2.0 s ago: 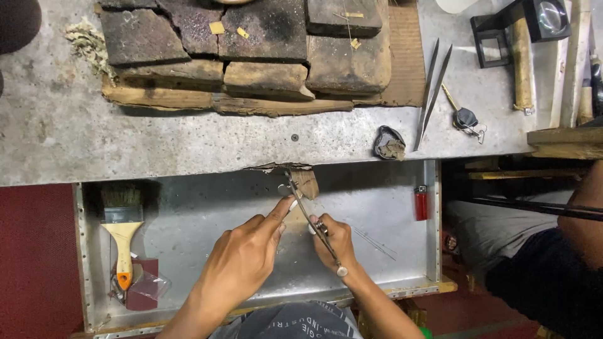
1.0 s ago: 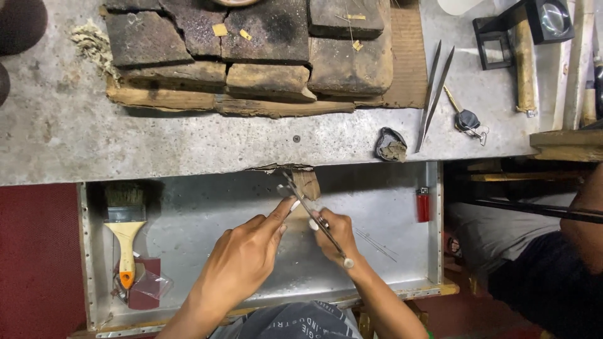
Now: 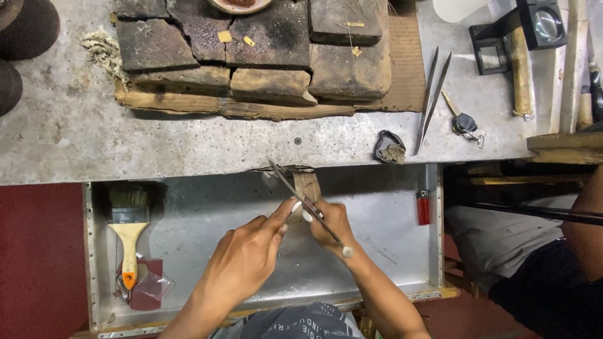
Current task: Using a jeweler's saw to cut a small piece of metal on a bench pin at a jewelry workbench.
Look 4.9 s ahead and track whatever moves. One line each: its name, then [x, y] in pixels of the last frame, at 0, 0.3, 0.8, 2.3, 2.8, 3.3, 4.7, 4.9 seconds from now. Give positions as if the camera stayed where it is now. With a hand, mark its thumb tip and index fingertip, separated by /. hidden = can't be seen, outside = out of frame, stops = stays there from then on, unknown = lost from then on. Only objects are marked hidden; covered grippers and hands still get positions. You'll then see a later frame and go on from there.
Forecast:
jeweler's saw: [309, 207] [323, 224] [325, 225] [322, 229] stops
small red-handled pliers: [291, 211] [291, 211] [290, 212] [293, 226] [295, 222] stops
left hand: [278, 234]/[291, 199] [278, 235]/[292, 200] [279, 234]/[288, 203] [280, 244]/[297, 214] [285, 240]/[299, 209] stops
right hand: [310, 209]/[316, 221] [318, 228]/[326, 238] [320, 223]/[336, 238] [316, 226]/[325, 242] stops

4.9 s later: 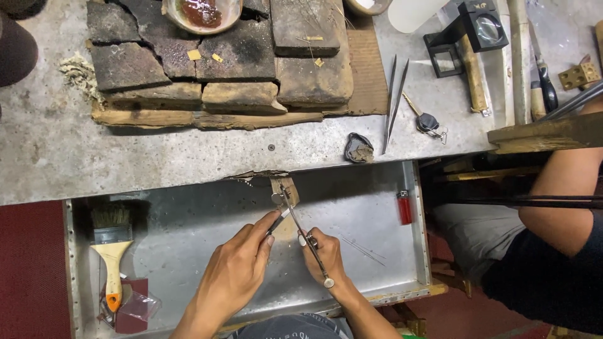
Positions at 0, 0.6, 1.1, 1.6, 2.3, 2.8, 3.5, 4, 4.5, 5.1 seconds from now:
jeweler's saw: [305, 235] [298, 239] [303, 232] [294, 209] [298, 225] [300, 225] [369, 246] [384, 233] [399, 176] [389, 180]
small red-handled pliers: [275, 224] [267, 224] [275, 217] [277, 217] [276, 217] [277, 216] [284, 253] [288, 248] [255, 242] [251, 243]
left hand: [270, 242]/[278, 211] [259, 244]/[266, 209] [262, 242]/[273, 205] [265, 241]/[276, 204] [266, 242]/[273, 205] [263, 243]/[274, 205] [268, 273]/[287, 239] [270, 269]/[288, 236] [255, 253]/[260, 240] [254, 252]/[255, 247]
right hand: [301, 234]/[312, 250] [297, 236]/[305, 250] [297, 234]/[308, 249] [294, 216]/[302, 227] [305, 230]/[304, 238] [298, 225]/[304, 237] [304, 247]/[294, 238] [302, 244]/[300, 233] [370, 203]/[356, 206] [362, 208]/[346, 212]

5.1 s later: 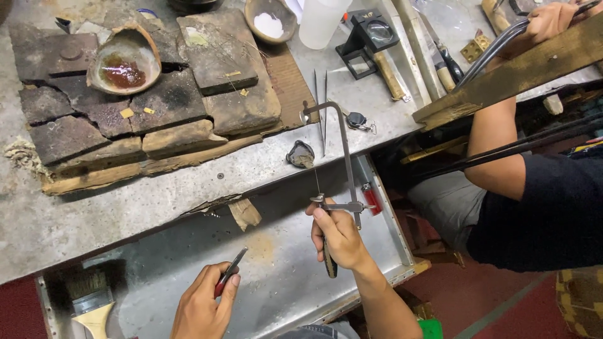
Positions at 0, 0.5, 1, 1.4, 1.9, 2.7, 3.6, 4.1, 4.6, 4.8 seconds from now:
jeweler's saw: [335, 179] [330, 179] [278, 235] [265, 229] [266, 234] [268, 232] [277, 240] [271, 236] [266, 233] [286, 253]
small red-handled pliers: [229, 272] [232, 268] [241, 244] [244, 242] stops
left hand: [233, 280]/[235, 275] [237, 277]/[237, 264] [239, 264]/[240, 232] stops
right hand: [318, 210]/[307, 218] [315, 209]/[304, 219] [275, 241]/[273, 241] [262, 238]/[270, 243] [265, 243]/[267, 242] [270, 239]/[267, 242] [269, 242]/[272, 247] [274, 238]/[274, 243] [269, 235]/[277, 241] [279, 254]/[285, 262]

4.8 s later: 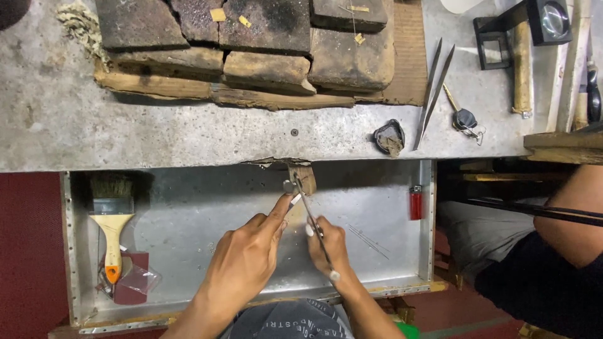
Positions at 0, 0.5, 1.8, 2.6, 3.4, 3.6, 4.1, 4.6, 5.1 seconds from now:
jeweler's saw: [315, 226] [314, 226] [307, 218] [298, 201] [301, 200] [304, 214] stops
right hand: [309, 224]/[311, 233] [310, 224]/[318, 239] [308, 218]/[311, 230] [301, 201]/[304, 199] [304, 207]/[306, 212] [305, 212]/[306, 218] [310, 216]/[312, 227] stops

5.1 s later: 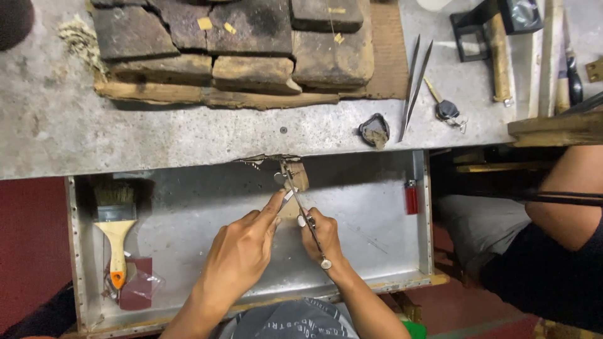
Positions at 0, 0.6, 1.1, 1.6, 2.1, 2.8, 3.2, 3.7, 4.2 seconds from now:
jeweler's saw: [304, 215] [301, 198] [358, 225] [393, 241] [368, 224] [304, 216] [305, 214] [296, 209] [288, 200]
small red-handled pliers: [284, 202] [285, 201] [285, 238] [286, 231] [283, 217] hidden hidden hidden hidden
left hand: [270, 227]/[280, 191] [272, 225]/[282, 191] [271, 256]/[289, 226] [271, 251]/[288, 219] [270, 238]/[283, 206] [260, 226]/[284, 189] stops
right hand: [304, 215]/[310, 229] [302, 203]/[303, 213] [310, 231]/[303, 218] [307, 222]/[306, 216] [306, 211]/[305, 207] [310, 223]/[310, 227] [311, 221]/[315, 229] [306, 218]/[306, 219] [297, 210]/[299, 208]

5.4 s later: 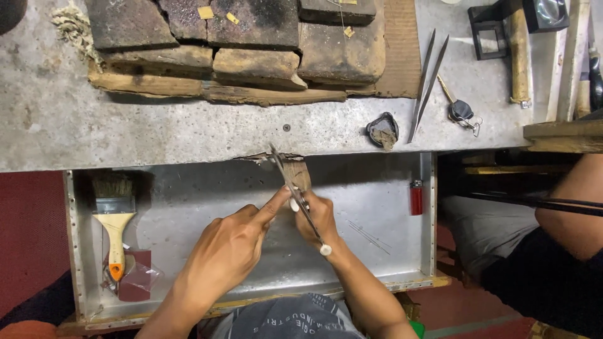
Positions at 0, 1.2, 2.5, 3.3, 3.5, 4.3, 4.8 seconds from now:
jeweler's saw: [299, 200] [296, 196] [304, 203] [312, 214] [298, 200] [304, 199] [296, 195]
right hand: [302, 200]/[300, 205] [307, 196]/[309, 205] [304, 198]/[311, 210] [310, 211]/[310, 222] [309, 198]/[310, 203] stops

